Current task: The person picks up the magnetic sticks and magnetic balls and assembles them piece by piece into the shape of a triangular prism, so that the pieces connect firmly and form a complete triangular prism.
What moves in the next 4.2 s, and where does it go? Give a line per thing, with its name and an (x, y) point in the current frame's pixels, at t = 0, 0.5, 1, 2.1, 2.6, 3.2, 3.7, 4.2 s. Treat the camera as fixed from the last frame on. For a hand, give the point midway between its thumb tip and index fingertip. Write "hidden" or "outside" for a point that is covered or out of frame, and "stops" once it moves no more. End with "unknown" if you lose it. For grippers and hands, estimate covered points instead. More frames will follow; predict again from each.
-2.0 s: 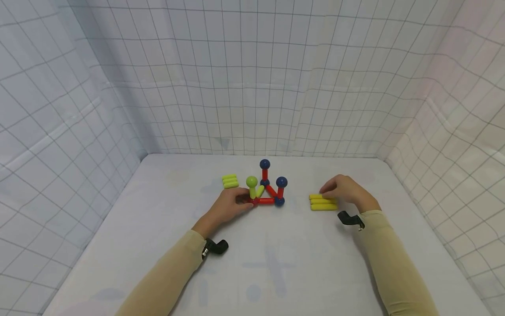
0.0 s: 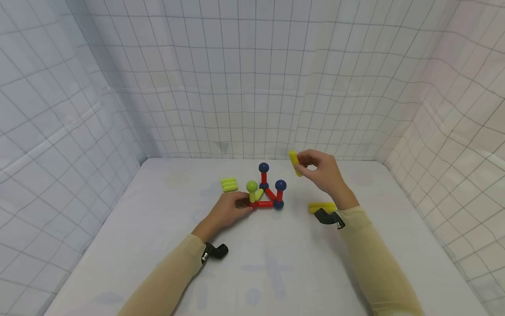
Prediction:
long yellow magnetic stick: (296, 163) (276, 165) (267, 177) (267, 193) stops
left hand: (245, 204) (245, 204) (245, 204) (245, 203) (246, 203) (246, 203) (239, 196) (223, 190)
right hand: (287, 164) (268, 164) (258, 177) (259, 194) (258, 194) (260, 190) (272, 198) (269, 204)

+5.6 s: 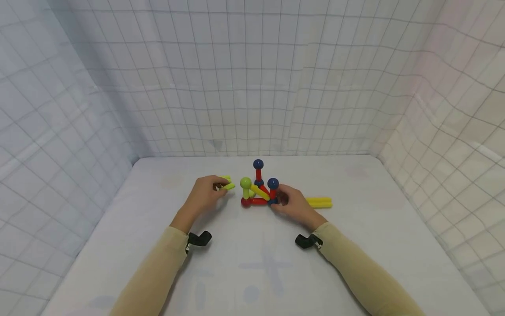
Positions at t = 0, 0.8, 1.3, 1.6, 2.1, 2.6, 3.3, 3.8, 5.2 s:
short lime magnetic stick: (228, 187) (265, 171) (263, 180) (264, 180) (266, 183) (263, 178) stops
left hand: (220, 187) (255, 171) (254, 180) (254, 181) (253, 182) (227, 172) (240, 197) (237, 189) (241, 198)

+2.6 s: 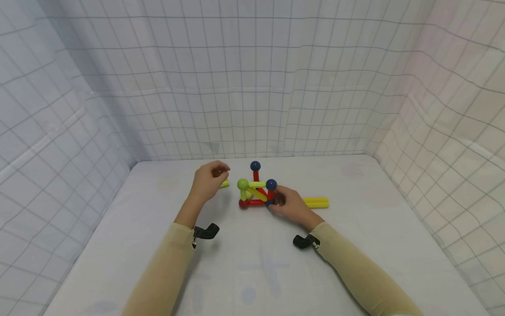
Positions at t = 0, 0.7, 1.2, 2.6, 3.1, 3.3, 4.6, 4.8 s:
left hand: (224, 173) (237, 198) (234, 191) (238, 199) stops
right hand: (261, 202) (259, 205) (267, 199) (265, 200) (285, 188) (303, 196) (299, 196) (299, 197)

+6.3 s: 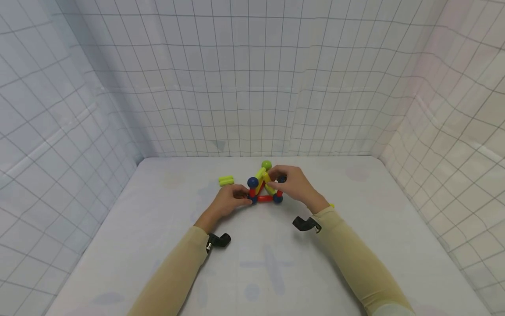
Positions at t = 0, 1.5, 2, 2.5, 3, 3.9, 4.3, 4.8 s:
left hand: (243, 198) (244, 198) (243, 198) (244, 198) (244, 197) (219, 183) (220, 188) (223, 184)
right hand: (259, 181) (257, 189) (258, 189) (258, 187) (258, 181) (270, 196) stops

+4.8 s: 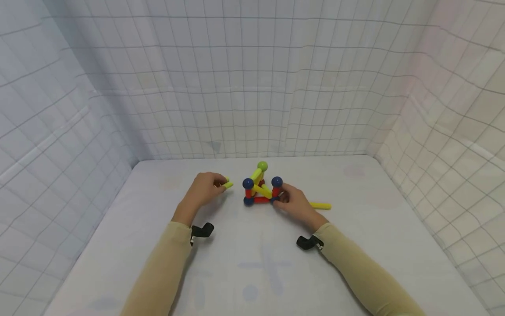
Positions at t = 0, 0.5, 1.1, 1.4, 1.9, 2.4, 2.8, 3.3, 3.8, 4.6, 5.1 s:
short lime magnetic stick: (226, 186) (252, 166) (263, 178) (264, 181) (265, 182) (265, 182) (264, 182) (258, 176) stops
left hand: (219, 185) (242, 169) (255, 178) (256, 182) (256, 182) (255, 183) (255, 180) (234, 183) (241, 195) (239, 188) (239, 186)
right hand: (265, 198) (265, 196) (265, 196) (265, 196) (265, 196) (264, 196) (265, 195) (265, 196) (263, 200) (259, 205) (258, 206)

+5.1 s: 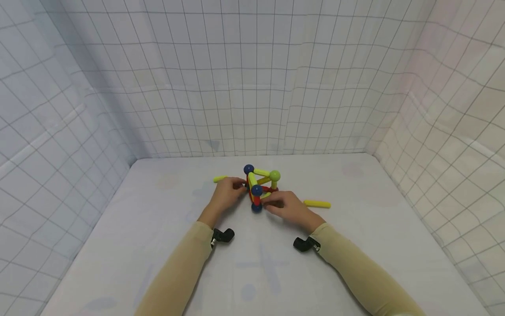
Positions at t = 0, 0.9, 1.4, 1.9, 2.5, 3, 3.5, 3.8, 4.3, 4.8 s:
long yellow magnetic stick: (317, 204) (317, 204) (317, 204) (317, 204) (317, 204) (317, 204) (317, 204) (315, 202) (311, 195) (296, 172)
left hand: (238, 185) (245, 204) (241, 197) stops
right hand: (256, 205) (269, 194) (267, 198) (268, 198) (296, 187) (305, 202) (305, 204) (304, 202) (299, 194) (283, 167)

